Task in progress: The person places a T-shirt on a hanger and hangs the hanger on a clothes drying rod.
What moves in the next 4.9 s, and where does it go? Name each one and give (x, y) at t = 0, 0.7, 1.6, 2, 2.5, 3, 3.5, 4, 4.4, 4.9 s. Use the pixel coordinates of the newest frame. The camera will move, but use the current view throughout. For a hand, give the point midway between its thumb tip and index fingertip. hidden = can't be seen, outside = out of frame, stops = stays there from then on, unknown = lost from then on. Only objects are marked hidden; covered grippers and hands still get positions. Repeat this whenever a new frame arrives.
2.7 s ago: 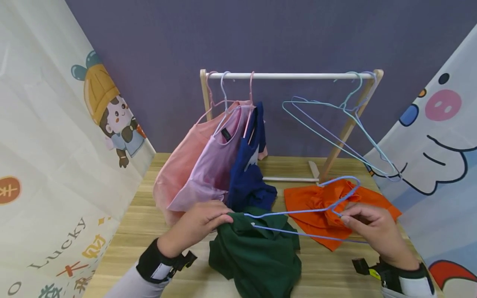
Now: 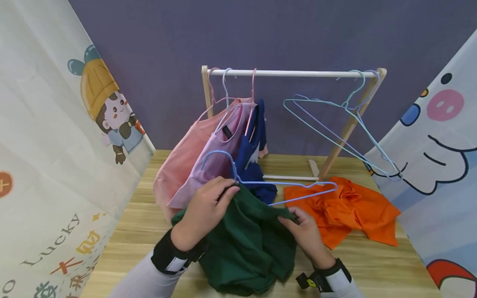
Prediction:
dark green T-shirt: (247, 242) (255, 238) (258, 240) (255, 242) (255, 245) (259, 237) (270, 228) (273, 223) (274, 235) (268, 238)
blue wire hanger: (246, 183) (243, 194) (251, 203) (256, 204) (262, 203) (273, 193) (305, 179) (326, 177) (307, 187) (291, 195)
left hand: (239, 188) (240, 200) (249, 211) (255, 212) (260, 212) (252, 204) (228, 194) (216, 191) (238, 202) (246, 209)
right hand: (283, 219) (320, 198) (324, 191) (301, 202) (282, 212) (301, 205) (330, 196) (348, 196) (333, 204) (320, 207)

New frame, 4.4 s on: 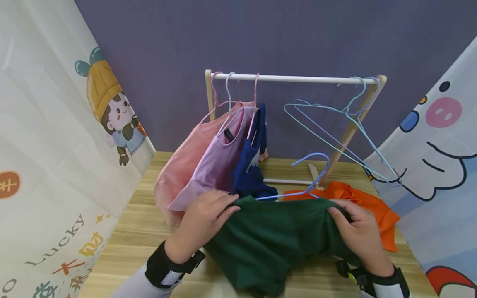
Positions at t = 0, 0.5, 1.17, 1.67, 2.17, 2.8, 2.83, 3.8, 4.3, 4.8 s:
dark green T-shirt: (274, 238) (269, 240) (272, 233) (272, 240) (280, 238) (311, 229) (311, 229) (295, 213) (286, 204) (280, 178)
blue wire hanger: (308, 191) (292, 198) (280, 182) (291, 197) (309, 192) (364, 185) (365, 185) (327, 159) (306, 145) (299, 96)
navy shirt on pink hanger: (250, 164) (250, 164) (250, 164) (250, 164) (250, 164) (250, 159) (250, 159) (237, 171) stops
lilac shirt on lavender hanger: (213, 163) (213, 163) (213, 163) (213, 163) (213, 163) (213, 163) (213, 163) (216, 146) stops
left hand: (239, 204) (247, 212) (234, 201) (242, 208) (243, 207) (247, 165) (246, 165) (217, 160) (219, 161) (220, 162)
right hand: (333, 208) (320, 210) (346, 198) (337, 220) (362, 217) (415, 221) (417, 221) unknown

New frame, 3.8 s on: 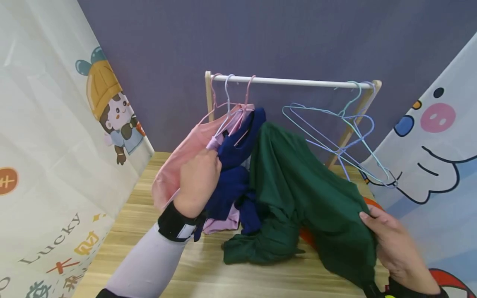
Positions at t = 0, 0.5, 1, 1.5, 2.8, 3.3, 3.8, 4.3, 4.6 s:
dark green T-shirt: (291, 215) (281, 205) (273, 180) (256, 190) stops
blue wire hanger: (323, 161) (303, 146) (295, 99) (270, 101) (265, 115) stops
orange T-shirt: (369, 204) (369, 204) (369, 204) (369, 204) (369, 204) (332, 215) (330, 218) (332, 227) (330, 236)

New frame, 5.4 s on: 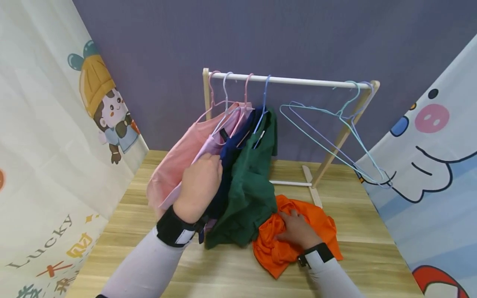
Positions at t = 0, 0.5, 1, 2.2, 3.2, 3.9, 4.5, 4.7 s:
mint green wire hanger: (337, 135) (337, 135) (337, 135) (333, 133) (326, 160) (312, 201) stops
navy shirt on pink hanger: (229, 159) (228, 159) (229, 159) (229, 159) (229, 160) (227, 162) (231, 149) (219, 170)
lilac shirt on lavender hanger: (210, 147) (209, 146) (210, 147) (210, 148) (210, 147) (208, 148) (202, 157) (195, 171)
left hand: (220, 162) (220, 162) (220, 162) (220, 163) (218, 163) (218, 159) (237, 165) (279, 197)
right hand: (278, 227) (276, 227) (306, 171) (349, 128) (347, 166) (332, 211) stops

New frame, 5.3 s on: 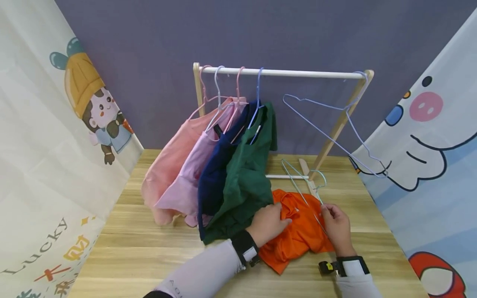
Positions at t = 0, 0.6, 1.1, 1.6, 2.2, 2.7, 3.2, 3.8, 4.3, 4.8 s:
orange T-shirt: (296, 229) (294, 227) (295, 227) (297, 228) (297, 230) (298, 230) (297, 230) (286, 231) (270, 233) (270, 233)
mint green wire hanger: (309, 194) (310, 194) (309, 194) (308, 193) (309, 191) (310, 193) (311, 194) (317, 199) (312, 203) (322, 199)
left hand: (289, 220) (279, 214) (282, 221) (288, 232) (298, 224) (298, 225) (298, 216) (288, 184) (261, 202) (250, 213)
right hand: (326, 207) (326, 208) (325, 208) (323, 209) (322, 212) (324, 212) (328, 211) (335, 209) (332, 211) (348, 209)

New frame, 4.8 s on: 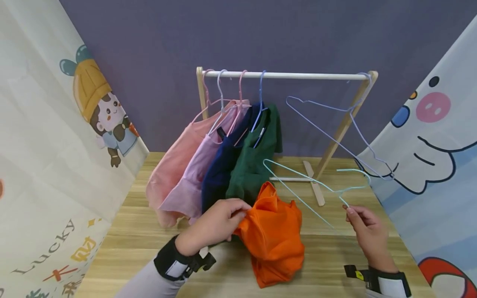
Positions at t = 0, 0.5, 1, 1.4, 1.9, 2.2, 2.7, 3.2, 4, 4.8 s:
orange T-shirt: (273, 235) (274, 238) (273, 241) (274, 250) (269, 254) (270, 253) (266, 250) (260, 250) (252, 249) (248, 245)
mint green wire hanger: (326, 201) (338, 199) (340, 214) (341, 221) (321, 223) (316, 216) (312, 209) (299, 206) (267, 199) (263, 191)
left hand: (252, 215) (264, 224) (258, 224) (261, 231) (264, 222) (259, 219) (255, 204) (263, 205) (266, 200) (260, 193)
right hand: (353, 211) (369, 206) (374, 213) (369, 218) (344, 218) (341, 213) (336, 208) (321, 206) (289, 205) (281, 231)

